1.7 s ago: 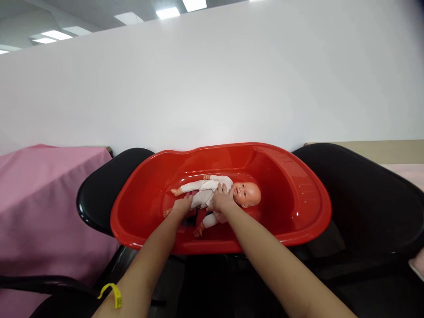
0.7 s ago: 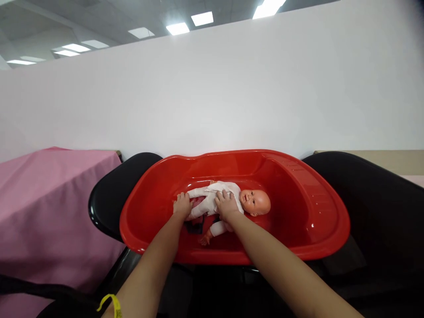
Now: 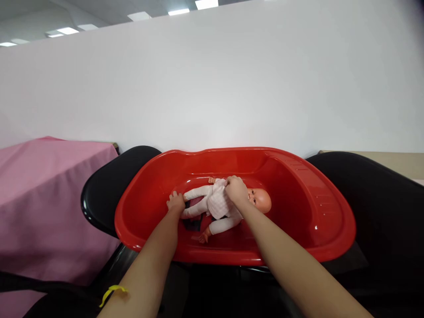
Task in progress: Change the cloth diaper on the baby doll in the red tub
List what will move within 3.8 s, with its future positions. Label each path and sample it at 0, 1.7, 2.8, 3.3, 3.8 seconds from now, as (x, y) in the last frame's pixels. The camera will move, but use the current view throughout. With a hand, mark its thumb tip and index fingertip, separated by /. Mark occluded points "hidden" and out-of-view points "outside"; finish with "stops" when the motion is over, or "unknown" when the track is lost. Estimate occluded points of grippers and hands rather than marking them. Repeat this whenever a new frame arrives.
white patterned cloth diaper: (219, 201) (210, 214) (181, 199) (175, 198) (181, 191)
right hand: (228, 186)/(224, 187) (214, 205)/(213, 199) (197, 194)/(194, 187) (187, 199)/(183, 192) (189, 194)/(188, 190)

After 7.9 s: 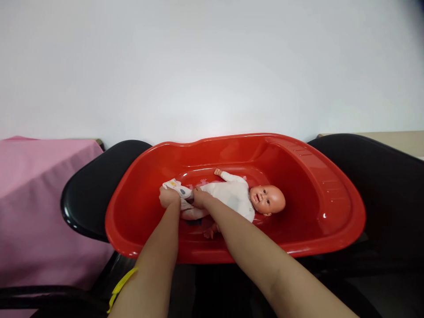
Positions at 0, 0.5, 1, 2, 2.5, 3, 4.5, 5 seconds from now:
white patterned cloth diaper: (179, 191) (198, 175) (200, 183) (219, 181) (221, 182) hidden (219, 184) (219, 186)
baby doll: (231, 199) (231, 203) (231, 203) (234, 208) stops
left hand: (167, 187)/(168, 188) (190, 169)/(194, 170) (187, 169)/(196, 170) (222, 172)/(218, 172) (225, 170)/(223, 170) unknown
right hand: (190, 206)/(191, 193) (220, 180)/(219, 178) (223, 182)/(220, 180) (225, 190)/(220, 179) unknown

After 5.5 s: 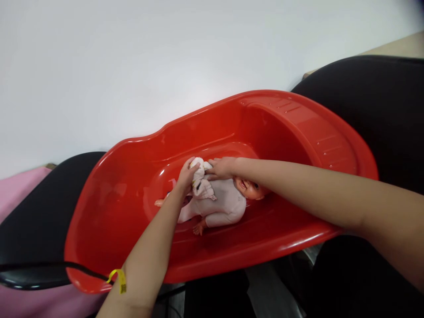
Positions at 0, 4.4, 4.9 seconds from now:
white patterned cloth diaper: (200, 179) (227, 197) hidden
baby doll: (222, 198) (211, 204) (221, 206)
left hand: (199, 162)/(198, 158) (227, 182)/(225, 177) (233, 184)/(224, 172)
right hand: (207, 180)/(203, 172) (226, 182)/(221, 176) (242, 170)/(243, 165)

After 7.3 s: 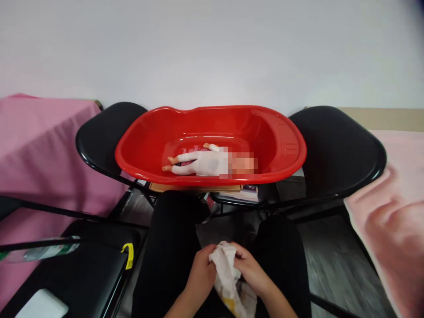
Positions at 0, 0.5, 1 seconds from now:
white patterned cloth diaper: (227, 276) (219, 265) (223, 201)
right hand: (229, 255)/(223, 251) (239, 256)/(248, 260) (245, 175)/(246, 168)

